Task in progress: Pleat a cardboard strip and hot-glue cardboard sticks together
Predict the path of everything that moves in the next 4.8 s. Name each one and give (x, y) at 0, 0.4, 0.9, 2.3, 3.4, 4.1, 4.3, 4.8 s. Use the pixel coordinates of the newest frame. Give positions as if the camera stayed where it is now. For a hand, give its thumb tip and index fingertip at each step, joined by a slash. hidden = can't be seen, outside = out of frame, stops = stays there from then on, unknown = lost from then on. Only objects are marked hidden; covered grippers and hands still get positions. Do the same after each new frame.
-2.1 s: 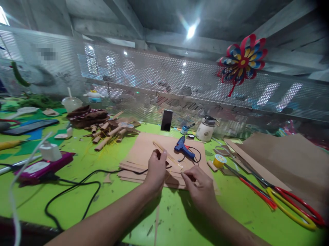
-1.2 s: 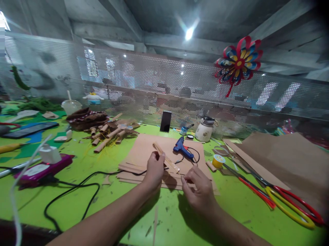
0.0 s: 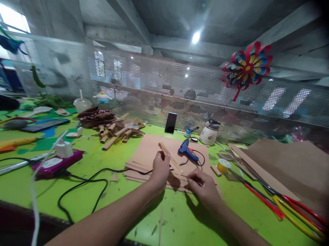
pleated brown cardboard strip with yellow string: (171, 157) (174, 159) (176, 160) (176, 163) (178, 156) (174, 153) (174, 154) (181, 158)
left hand: (161, 155)/(160, 157) (165, 157)/(164, 160) (167, 158)/(166, 161) (171, 155)/(168, 161) (176, 160)/(176, 160) (173, 157)/(172, 157) (173, 157)/(172, 158) (180, 163)/(178, 162)
right hand: (180, 181)/(179, 184) (173, 181)/(171, 180) (178, 178)/(177, 187) (178, 175)/(178, 178) (190, 162)/(181, 174) (180, 177)/(179, 187) (180, 178)/(178, 187) (185, 173)/(179, 170)

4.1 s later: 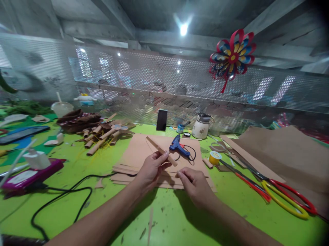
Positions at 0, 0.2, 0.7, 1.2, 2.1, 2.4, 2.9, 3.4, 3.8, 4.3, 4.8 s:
pleated brown cardboard strip with yellow string: (162, 151) (162, 151) (168, 155) (171, 154) (170, 155) (171, 157) (173, 159) (170, 157) (171, 156) (171, 157) (176, 155)
left hand: (161, 155)/(160, 155) (160, 155)/(160, 156) (167, 160)/(166, 160) (168, 162)/(169, 162) (166, 160)/(167, 162) (168, 162)/(166, 165) (171, 166)/(168, 170) (167, 161)/(165, 165) (167, 160)/(165, 161) (173, 169)/(167, 169) (171, 165)/(172, 168)
right hand: (169, 175)/(168, 185) (168, 176)/(168, 185) (172, 171)/(167, 168) (166, 176)/(167, 186) (163, 178)/(166, 191) (165, 174)/(165, 189) (166, 173)/(165, 192) (164, 177)/(165, 192) (164, 177)/(164, 191) (165, 177)/(165, 192) (168, 175)/(166, 181)

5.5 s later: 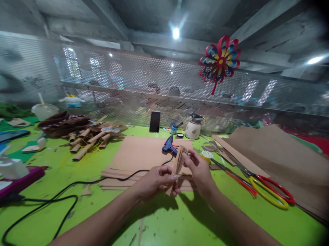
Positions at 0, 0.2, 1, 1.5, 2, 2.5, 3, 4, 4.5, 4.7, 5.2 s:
pleated brown cardboard strip with yellow string: (177, 169) (178, 174) (175, 179) (175, 180) (173, 182) (174, 184) (178, 185) (168, 166) (173, 175) (177, 188) (180, 198)
left hand: (169, 179)/(166, 181) (171, 182)/(166, 184) (168, 175)/(173, 183) (165, 173)/(171, 181) (165, 171)/(173, 182) (168, 175)/(173, 181) (173, 184)/(172, 186) (160, 167)/(161, 166) (166, 178)/(168, 176) (170, 188)/(173, 189) (172, 200)/(176, 202)
right hand: (174, 157)/(174, 153) (173, 158)/(175, 150) (175, 158)/(171, 155) (173, 159)/(171, 157) (173, 159)/(170, 156) (173, 160)/(169, 157) (172, 161)/(168, 157) (180, 153)/(178, 156) (169, 143)/(164, 141) (171, 138)/(158, 149) (181, 164)/(172, 166)

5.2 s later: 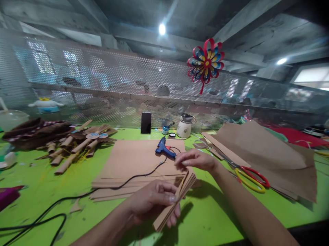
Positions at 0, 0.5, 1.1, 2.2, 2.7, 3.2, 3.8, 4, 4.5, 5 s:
pleated brown cardboard strip with yellow string: (176, 199) (176, 202) (177, 199) (164, 172) (154, 162) (158, 166) (160, 170) (161, 172) stops
blue hot glue gun: (164, 148) (164, 148) (164, 148) (164, 148) (164, 148) (165, 144) (190, 152) stops
left hand: (169, 202)/(172, 203) (168, 205)/(174, 207) (170, 202)/(173, 205) (156, 173)/(157, 172) (147, 165)/(148, 163) (151, 169)/(153, 167) (155, 171)/(156, 172) stops
right hand: (175, 166)/(166, 168) (174, 172)/(173, 172) (174, 168)/(176, 168) (193, 147)/(195, 151) (170, 148)/(170, 152) (157, 151)/(155, 150) (186, 159)/(178, 165) (187, 160)/(182, 169) (186, 160)/(184, 173) (187, 160)/(185, 173)

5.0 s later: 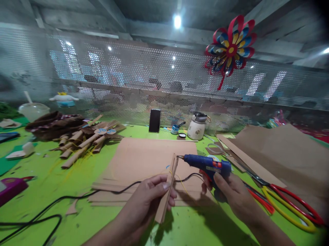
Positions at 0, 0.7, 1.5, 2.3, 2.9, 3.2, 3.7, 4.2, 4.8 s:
blue hot glue gun: (210, 166) (212, 167) (209, 172) (213, 169) (215, 167) (214, 169) (211, 172) (210, 177) (211, 178)
right hand: (204, 175)/(200, 190) (204, 175)/(198, 188) (202, 181)/(201, 198) (204, 176)/(200, 191) (205, 174)/(201, 190) (205, 175)/(199, 187) (203, 179)/(201, 194) (202, 186)/(203, 201) (203, 186)/(201, 198)

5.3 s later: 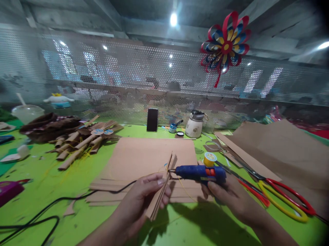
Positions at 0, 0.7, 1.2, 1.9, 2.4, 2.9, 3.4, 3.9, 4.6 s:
blue hot glue gun: (203, 175) (203, 176) (204, 174) (208, 165) (209, 164) (207, 164) (202, 173) (208, 166) (201, 179)
right hand: (199, 187)/(194, 193) (199, 189)/(197, 198) (199, 184)/(199, 195) (201, 173)/(201, 188) (201, 171)/(200, 185) (200, 172)/(200, 187) (197, 182)/(198, 195) (201, 175)/(199, 188) (196, 190)/(196, 199)

